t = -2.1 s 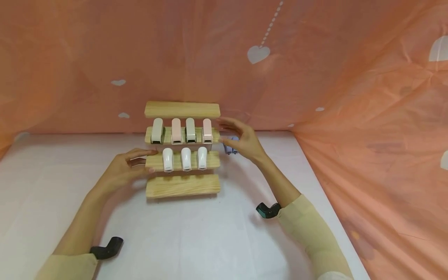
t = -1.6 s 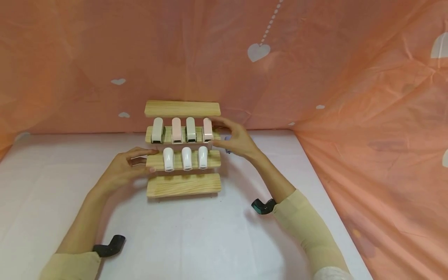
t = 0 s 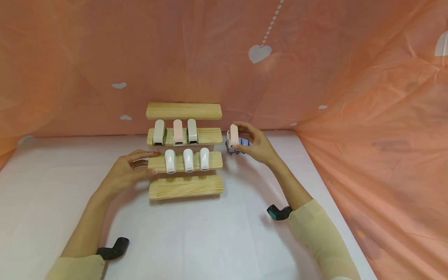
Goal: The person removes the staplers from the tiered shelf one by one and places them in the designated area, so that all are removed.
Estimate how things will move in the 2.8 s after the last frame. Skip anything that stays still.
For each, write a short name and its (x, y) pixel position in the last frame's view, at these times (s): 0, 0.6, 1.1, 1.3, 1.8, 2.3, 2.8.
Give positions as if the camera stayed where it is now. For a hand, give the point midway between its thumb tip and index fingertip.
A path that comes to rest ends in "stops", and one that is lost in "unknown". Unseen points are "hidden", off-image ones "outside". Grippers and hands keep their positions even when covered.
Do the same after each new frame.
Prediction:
pink mini stapler: (233, 136) (237, 146) (236, 154) (236, 157) (235, 161) stops
right hand: (231, 135) (235, 146) (235, 153) (234, 156) (232, 160) (231, 161) (235, 152)

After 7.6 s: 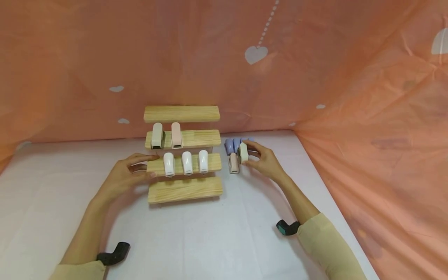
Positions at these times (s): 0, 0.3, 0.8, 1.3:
pale green mini stapler: (243, 153) (243, 156) (242, 161) (242, 162)
right hand: (240, 152) (241, 155) (239, 159) (237, 161)

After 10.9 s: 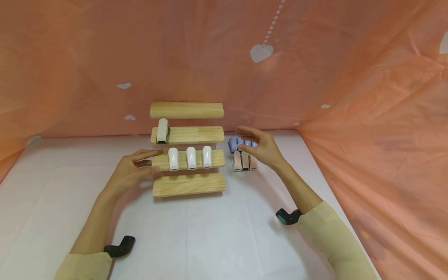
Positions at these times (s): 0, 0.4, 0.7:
right hand: (234, 137) (217, 135) (203, 134)

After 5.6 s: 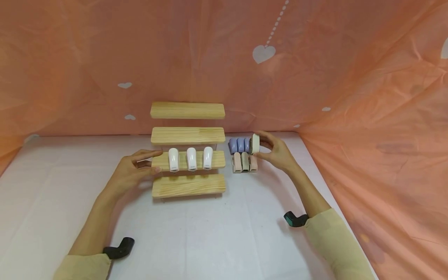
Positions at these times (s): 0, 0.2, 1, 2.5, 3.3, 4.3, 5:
pale green mini stapler: (255, 144) (258, 147) (263, 158) stops
right hand: (252, 144) (255, 146) (259, 157) (259, 153) (239, 154) (211, 157) (203, 157)

